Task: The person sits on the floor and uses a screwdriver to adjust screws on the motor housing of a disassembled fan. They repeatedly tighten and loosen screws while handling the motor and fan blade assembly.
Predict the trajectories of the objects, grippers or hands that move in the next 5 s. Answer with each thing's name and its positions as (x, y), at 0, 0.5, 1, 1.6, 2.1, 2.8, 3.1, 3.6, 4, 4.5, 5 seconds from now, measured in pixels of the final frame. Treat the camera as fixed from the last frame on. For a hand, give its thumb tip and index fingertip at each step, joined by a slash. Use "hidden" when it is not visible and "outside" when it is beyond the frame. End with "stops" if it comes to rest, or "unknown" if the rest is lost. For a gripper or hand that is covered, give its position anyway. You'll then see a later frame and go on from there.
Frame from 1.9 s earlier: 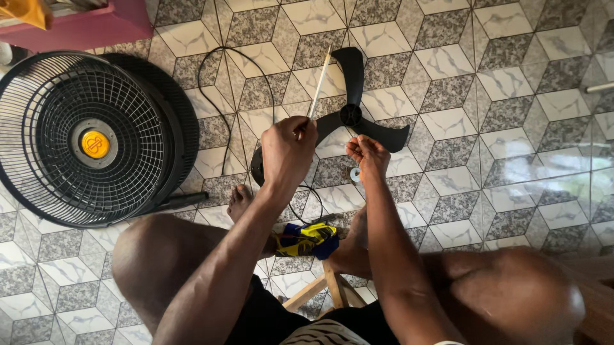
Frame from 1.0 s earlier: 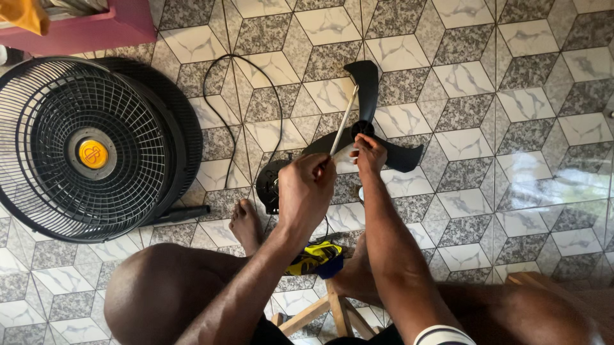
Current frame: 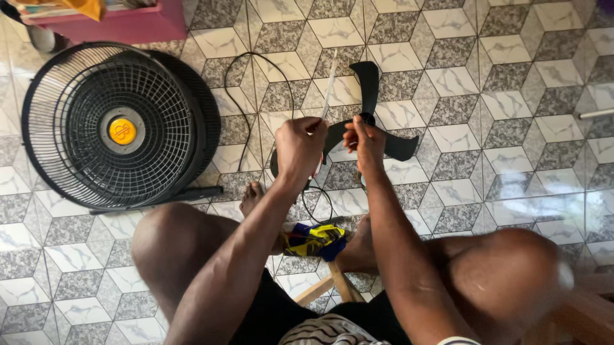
red and white handled screwdriver: (323, 115) (302, 96) (323, 113) (321, 122) (330, 131) (310, 123) (304, 124) stops
left hand: (323, 122)/(326, 127) (306, 98)/(308, 99) (270, 81)/(276, 86) (278, 102)/(282, 108) (298, 134)/(309, 121) (310, 124)/(304, 127) (308, 127)/(304, 129) (302, 131)/(302, 133) stops
right hand: (357, 119)/(348, 127) (324, 130)/(314, 137) (355, 122)/(349, 130) (343, 127)/(339, 130) (347, 133)/(349, 133) (299, 128)/(313, 111) (296, 126)/(307, 113) (290, 129)/(302, 116) stops

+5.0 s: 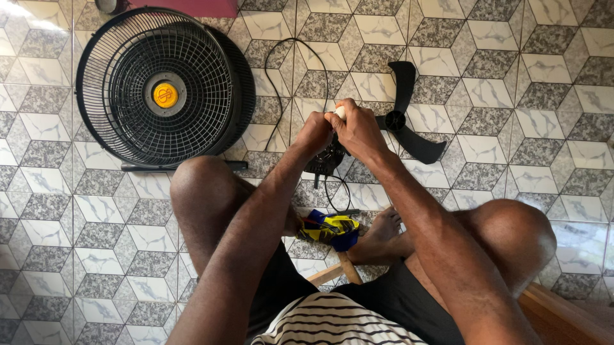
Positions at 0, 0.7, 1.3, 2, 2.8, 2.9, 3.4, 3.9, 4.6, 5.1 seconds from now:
red and white handled screwdriver: (337, 118) (334, 125) (332, 126) (330, 130) stops
left hand: (333, 128)/(332, 127) (313, 139)/(317, 136) (313, 184)/(316, 159) (314, 185)/(317, 164) (315, 183)/(317, 166) (315, 183)/(317, 168) (314, 182)/(316, 159) stops
right hand: (327, 115)/(336, 108) (327, 121)/(340, 113) (324, 124)/(340, 105) (325, 119)/(343, 107) (329, 123)/(344, 116) (327, 127)/(336, 109) (324, 125)/(338, 114) (322, 128)/(342, 108) (332, 119)/(354, 105) (328, 125)/(347, 113)

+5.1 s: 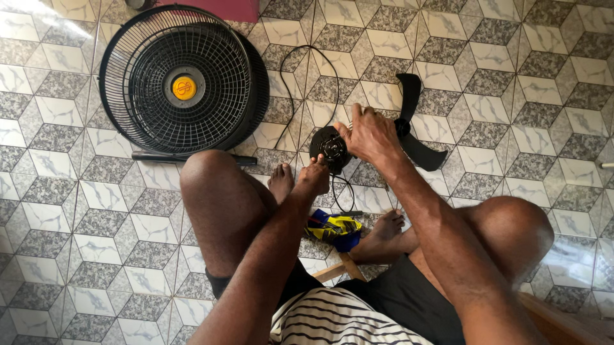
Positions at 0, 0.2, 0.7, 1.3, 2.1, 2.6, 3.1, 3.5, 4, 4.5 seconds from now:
right hand: (341, 126)/(359, 116) (346, 123)/(361, 115) (343, 124)/(362, 118) (339, 123)/(359, 115) (348, 122)/(364, 115) (341, 128)/(357, 113) (346, 133)/(358, 116) (345, 130)/(357, 120) (350, 123)/(365, 115) (340, 137)/(345, 128)

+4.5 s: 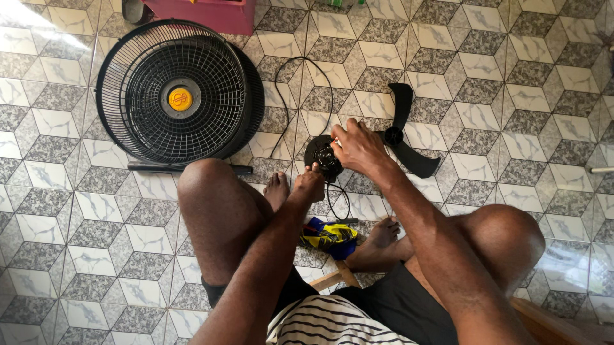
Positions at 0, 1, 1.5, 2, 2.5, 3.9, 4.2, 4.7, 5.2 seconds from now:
right hand: (333, 145)/(338, 136) (336, 130)/(351, 123) (335, 134)/(355, 130) (336, 136)/(345, 118) (343, 145)/(343, 131) (334, 146)/(341, 135) (331, 139)/(355, 133) (328, 140)/(342, 129) (336, 141)/(338, 128)

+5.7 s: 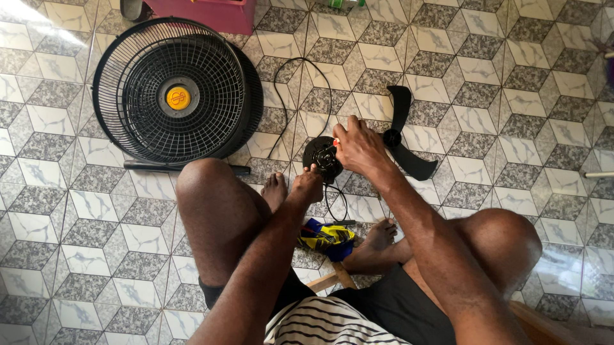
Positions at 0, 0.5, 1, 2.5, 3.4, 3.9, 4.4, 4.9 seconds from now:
red and white handled screwdriver: (337, 143) (349, 140) (344, 126) (350, 69) (354, 72) (351, 76) (351, 112) (361, 133)
left hand: (315, 189)/(314, 175) (315, 185)/(312, 169) (331, 130)/(332, 134) (352, 72)/(354, 81) (353, 77)/(357, 81) (349, 84)/(352, 86) (345, 95)/(351, 98) (352, 127)/(356, 131)
right hand: (340, 146)/(342, 133) (357, 140)/(364, 134) (365, 129)/(358, 133) (330, 160)/(337, 160) (330, 166)/(327, 157) (332, 159)/(330, 157) (356, 122)/(358, 116) (372, 135)/(380, 130)

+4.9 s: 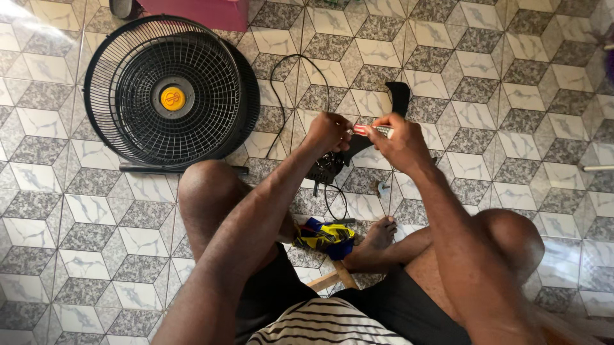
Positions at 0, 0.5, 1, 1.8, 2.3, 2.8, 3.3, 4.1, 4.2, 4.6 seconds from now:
red and white handled screwdriver: (357, 129) (347, 130) (339, 131) (338, 132) (334, 138) (332, 140) (333, 137) stops
left hand: (348, 123)/(352, 127) (342, 146)/(334, 142) (336, 140)/(329, 140) (333, 141)/(331, 141) (335, 148)/(333, 137) (333, 149)/(331, 140) (336, 148)/(332, 142) (335, 147)/(334, 136) stops
right hand: (367, 131)/(375, 126) (345, 125)/(359, 120) (333, 130)/(345, 126) (332, 131)/(345, 130) (334, 148)/(330, 122) (331, 147)/(329, 135) (330, 143)/(339, 131) (336, 141)/(335, 130) (336, 140)/(335, 130) (331, 135)/(344, 128)

